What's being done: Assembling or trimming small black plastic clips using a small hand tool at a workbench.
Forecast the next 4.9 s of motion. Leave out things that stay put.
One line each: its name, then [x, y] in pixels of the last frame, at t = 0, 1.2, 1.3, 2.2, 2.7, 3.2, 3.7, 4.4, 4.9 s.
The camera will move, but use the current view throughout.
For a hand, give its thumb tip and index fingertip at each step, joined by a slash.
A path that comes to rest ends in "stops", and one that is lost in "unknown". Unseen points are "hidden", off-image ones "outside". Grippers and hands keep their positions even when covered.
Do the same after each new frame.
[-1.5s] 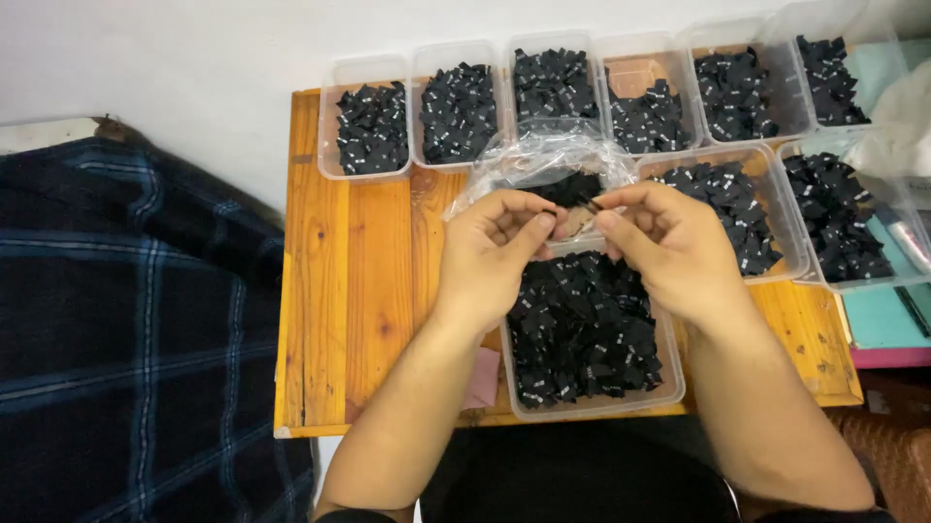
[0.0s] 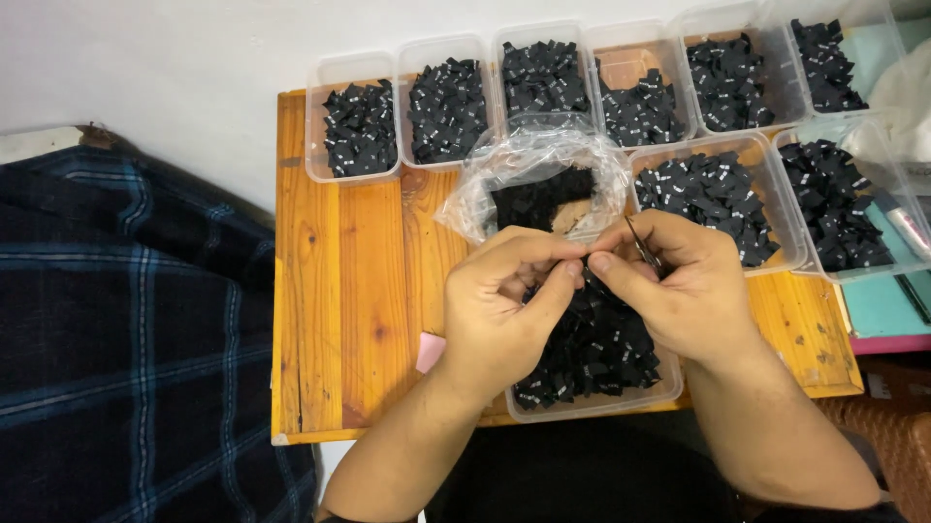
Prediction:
metal thread snips: [644, 250] [590, 263] [591, 262] [589, 266] [588, 268] [587, 265] [588, 265] [590, 227] [626, 242]
small black fabric label: [585, 260] [563, 250] [563, 249] [571, 263] [574, 262] [571, 260] [571, 264] [559, 243] [573, 251]
left hand: [572, 261]/[575, 246] [561, 255]/[554, 242] [559, 257]/[549, 244] [565, 268]/[530, 240] [565, 268]/[532, 231] [563, 266]/[528, 222] [563, 269]/[528, 222] [554, 249]/[533, 216] [565, 260]/[538, 222]
right hand: [594, 259]/[597, 245] [604, 266]/[582, 280] [604, 264]/[584, 282] [588, 264]/[574, 272] [591, 266]/[578, 274] [587, 263]/[576, 270] [589, 260]/[573, 268] [594, 227]/[580, 232] [588, 253]/[586, 245]

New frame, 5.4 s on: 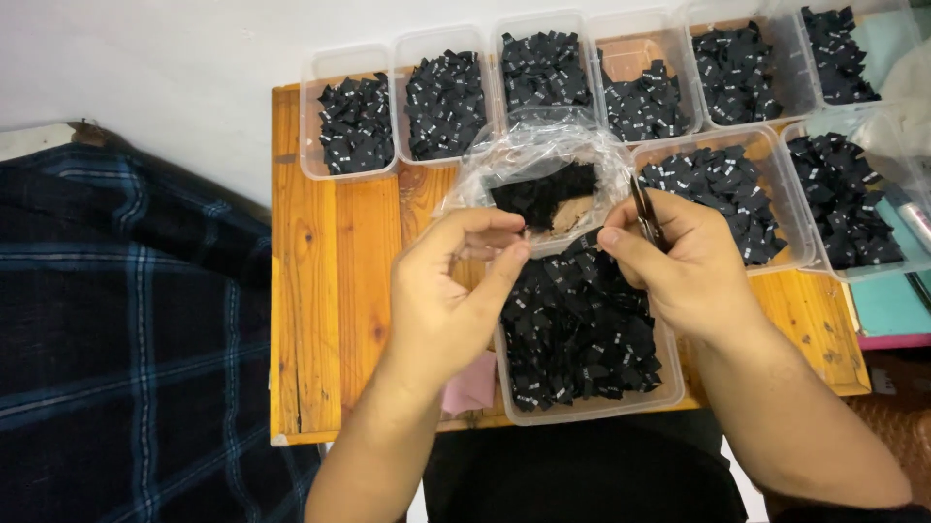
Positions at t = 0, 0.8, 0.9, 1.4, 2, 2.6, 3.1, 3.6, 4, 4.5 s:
metal thread snips: [646, 214] [615, 61] [609, 57] [678, 135] [622, 263] [566, 277] [572, 272] [573, 272] [567, 276] [583, 269]
left hand: [530, 245]/[518, 219] [462, 351]/[462, 331] [468, 360]/[461, 338] [468, 333]/[459, 339] [485, 333]/[478, 392] [495, 287]/[489, 322] [435, 252]/[462, 252] [479, 267]/[500, 266] [497, 270]/[507, 274] [529, 284]/[535, 265]
right hand: [605, 229]/[604, 232] [595, 77]/[601, 92] [592, 70]/[600, 92] [634, 128]/[634, 95] [599, 271]/[587, 261] [563, 291]/[570, 273] [575, 283]/[564, 259] [569, 281]/[568, 259] [568, 287]/[567, 266] [563, 273]/[553, 274]

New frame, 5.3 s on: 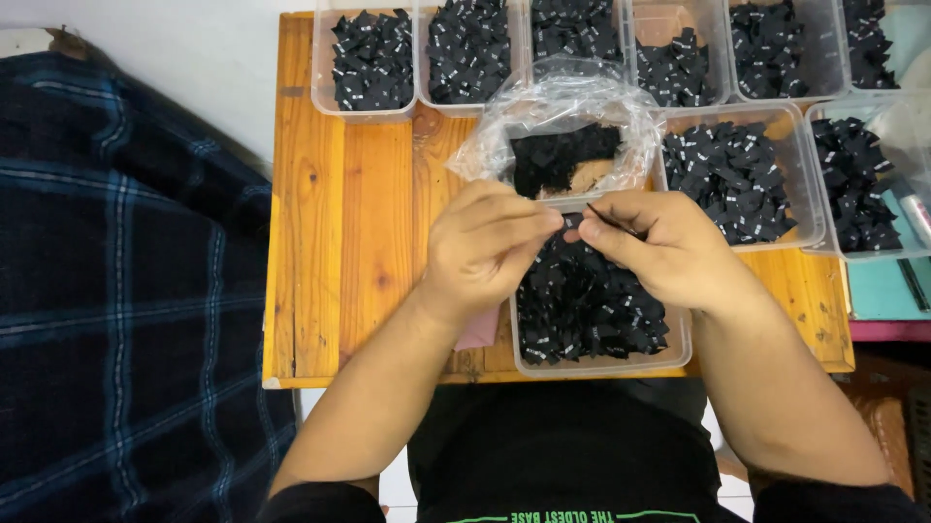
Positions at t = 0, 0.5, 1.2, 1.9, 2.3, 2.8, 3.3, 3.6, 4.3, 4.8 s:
metal thread snips: [617, 224] [615, 227] [629, 234] [673, 210] [658, 216] [657, 216] [652, 216] [658, 211] [618, 225] [612, 218]
small black fabric label: [572, 221] [564, 221] [570, 236] [606, 208] [597, 214] [591, 211] [596, 215] [594, 209] [571, 192] [586, 201]
left hand: [558, 219]/[562, 223] [542, 243]/[561, 202] [567, 233]/[563, 242] [602, 207]/[598, 213] [598, 215]/[588, 221] [584, 212]/[578, 225] [591, 215]/[588, 215] [584, 211]/[580, 214] [566, 195]/[566, 192] [577, 202]/[586, 191]
right hand: [583, 215]/[576, 239] [573, 229]/[571, 230] [584, 240]/[582, 235] [614, 214]/[621, 201] [604, 220]/[605, 210] [610, 220]/[606, 214] [604, 220]/[610, 223] [608, 212]/[614, 216] [609, 233]/[595, 229] [605, 231]/[594, 213]

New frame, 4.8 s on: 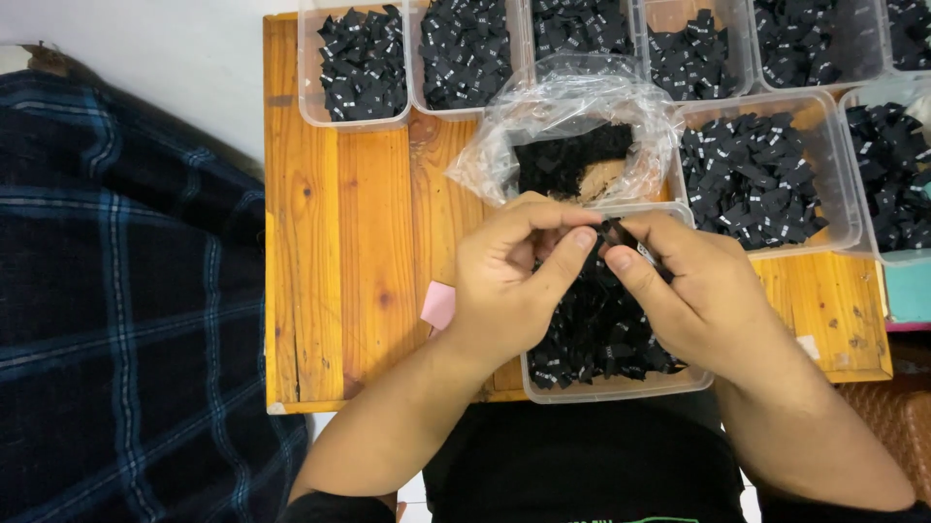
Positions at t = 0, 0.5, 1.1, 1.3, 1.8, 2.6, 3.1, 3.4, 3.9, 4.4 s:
metal thread snips: [626, 240] [629, 235] [624, 238] [621, 238] [618, 241] [626, 252] [626, 253] [628, 253] [625, 247] [640, 263]
small black fabric label: [598, 230] [602, 232] [606, 234] [606, 235] [600, 230] [601, 240] [604, 242] [606, 242] [606, 242] [614, 251]
left hand: [587, 230]/[597, 219] [595, 238]/[599, 223] [598, 238]/[596, 233] [598, 238]/[596, 233] [589, 234]/[586, 225] [589, 239]/[594, 234] [594, 244]/[596, 239] [597, 245]/[597, 239] [600, 247]/[601, 241] [606, 259]/[606, 250]
right hand: [619, 255]/[606, 233] [622, 248]/[611, 240] [622, 252]/[611, 246] [622, 253]/[615, 256] [622, 254]/[609, 259] [620, 263]/[606, 261] [622, 264]/[611, 261] [622, 264]/[615, 266] [633, 261]/[620, 267] [633, 271]/[615, 268]

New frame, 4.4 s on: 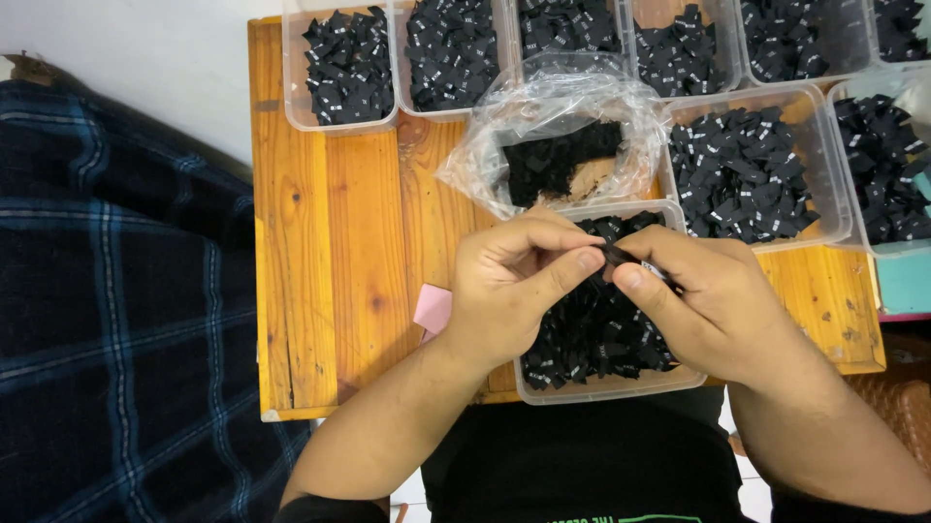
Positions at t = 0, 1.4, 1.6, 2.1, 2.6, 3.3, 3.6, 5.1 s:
metal thread snips: [631, 261] [629, 269] [627, 265] [626, 264] [625, 235] [623, 196] [623, 196] [615, 231]
small black fabric label: [604, 251] [600, 259] [597, 255] [595, 254] [567, 212] [541, 194] [540, 193] [555, 206]
left hand: [596, 259]/[596, 250] [591, 267]/[588, 258] [590, 263]/[590, 250] [591, 265]/[587, 256] [560, 209]/[559, 211] [541, 202]/[533, 171] [539, 204]/[531, 171] [548, 210]/[557, 211]
right hand: [625, 270]/[607, 267] [615, 272]/[613, 285] [615, 273]/[606, 274] [611, 270]/[603, 270] [581, 206]/[591, 252] [602, 204]/[619, 174] [602, 203]/[611, 168] [605, 247]/[604, 216]

